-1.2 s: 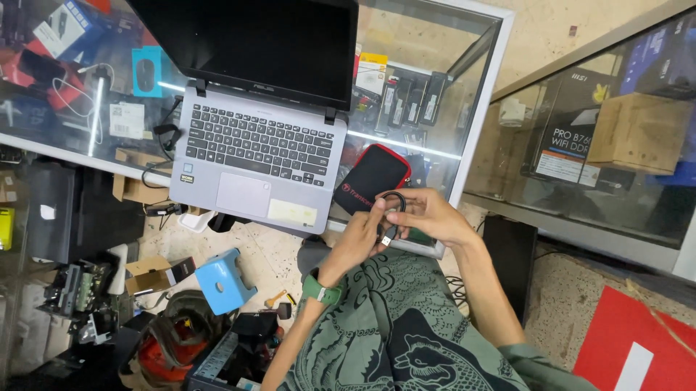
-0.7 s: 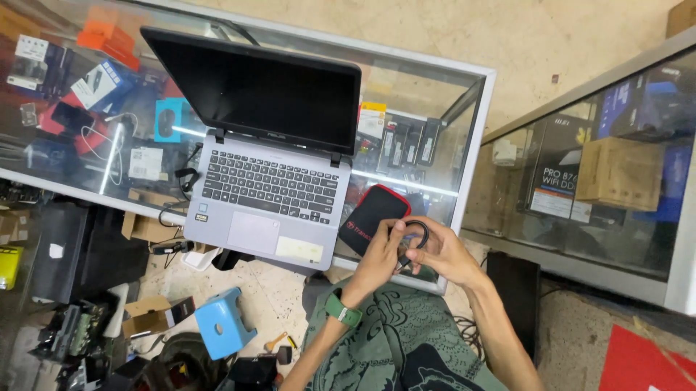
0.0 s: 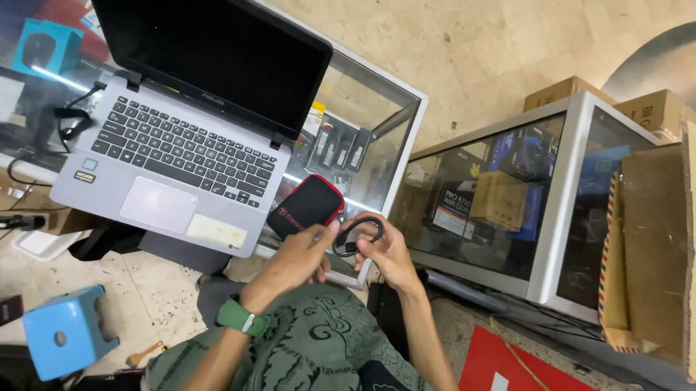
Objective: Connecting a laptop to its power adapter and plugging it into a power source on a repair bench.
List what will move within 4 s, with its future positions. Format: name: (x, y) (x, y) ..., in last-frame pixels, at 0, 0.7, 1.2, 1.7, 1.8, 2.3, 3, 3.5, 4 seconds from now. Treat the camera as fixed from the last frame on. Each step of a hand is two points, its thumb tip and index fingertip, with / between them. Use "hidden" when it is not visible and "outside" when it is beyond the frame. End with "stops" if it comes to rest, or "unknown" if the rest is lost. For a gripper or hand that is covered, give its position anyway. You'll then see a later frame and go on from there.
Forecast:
coiled black USB cable: (358, 235) (375, 196) (347, 199) hidden hidden hidden hidden hidden hidden
black pouch with red zipper: (306, 207) (313, 210) (313, 213) (312, 214) (313, 213) (314, 212) (316, 213) (318, 221) (327, 233)
left hand: (343, 221)/(332, 232) (331, 229)/(319, 202) (330, 229)/(319, 192) (328, 232)/(308, 191) (329, 233)/(308, 191) (332, 230)/(312, 184) (330, 235)/(314, 186) (337, 237)/(312, 194) (340, 244)/(322, 218)
right hand: (357, 239)/(357, 216) (373, 201)/(381, 180) (348, 196)/(336, 189) (333, 200)/(330, 192) (332, 203)/(332, 194) (349, 216)/(340, 199) (351, 228)/(352, 229) (343, 192)/(342, 195) (347, 202)/(338, 209)

